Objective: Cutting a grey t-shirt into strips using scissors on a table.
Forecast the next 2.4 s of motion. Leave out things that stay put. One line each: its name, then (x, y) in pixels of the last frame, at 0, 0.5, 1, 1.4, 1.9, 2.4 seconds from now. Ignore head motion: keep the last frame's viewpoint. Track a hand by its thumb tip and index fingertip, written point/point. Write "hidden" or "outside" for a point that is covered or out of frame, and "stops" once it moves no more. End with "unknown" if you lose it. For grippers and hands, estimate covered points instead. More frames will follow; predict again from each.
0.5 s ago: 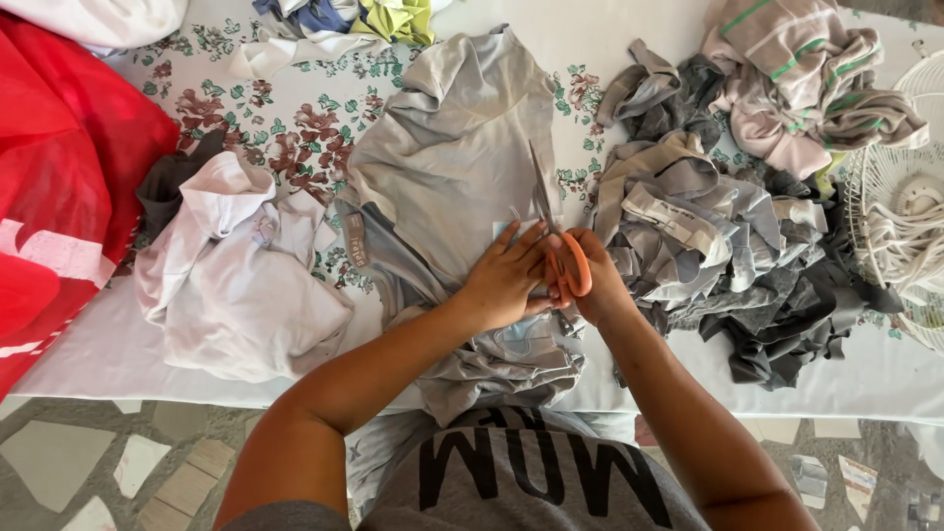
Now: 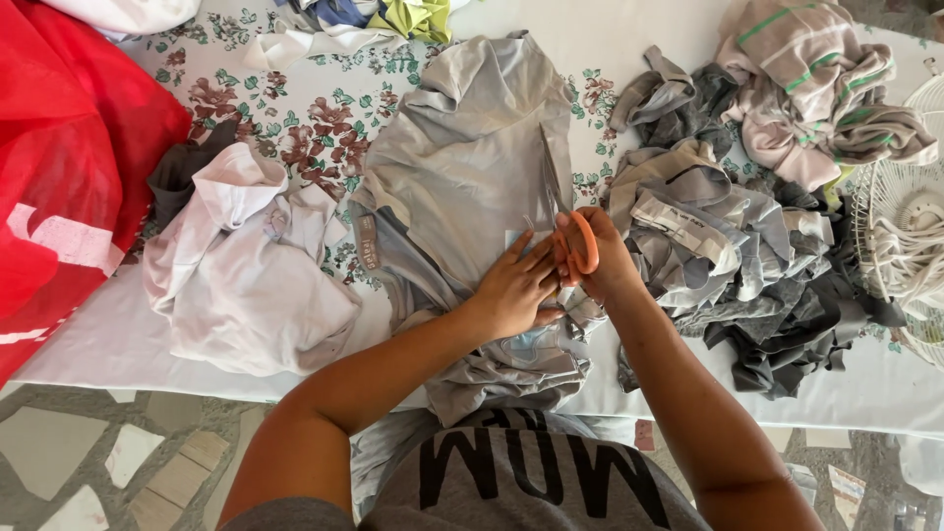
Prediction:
orange-handled scissors: (568, 217) (561, 190) (556, 174) (557, 170) (561, 203) (566, 236)
light grey t-shirt with a printed patch: (469, 218) (466, 219) (469, 220) (468, 220) (478, 245) (486, 260)
left hand: (561, 317)/(560, 273) (560, 320)/(568, 269) (562, 321)/(573, 269) (562, 326)/(576, 272) (562, 360)/(576, 319) (480, 174)/(464, 169)
right hand: (562, 213)/(568, 218) (557, 181)/(558, 195) (552, 168)/(561, 177) (553, 163)/(556, 174) (555, 197)/(559, 198) (560, 233)/(562, 226)

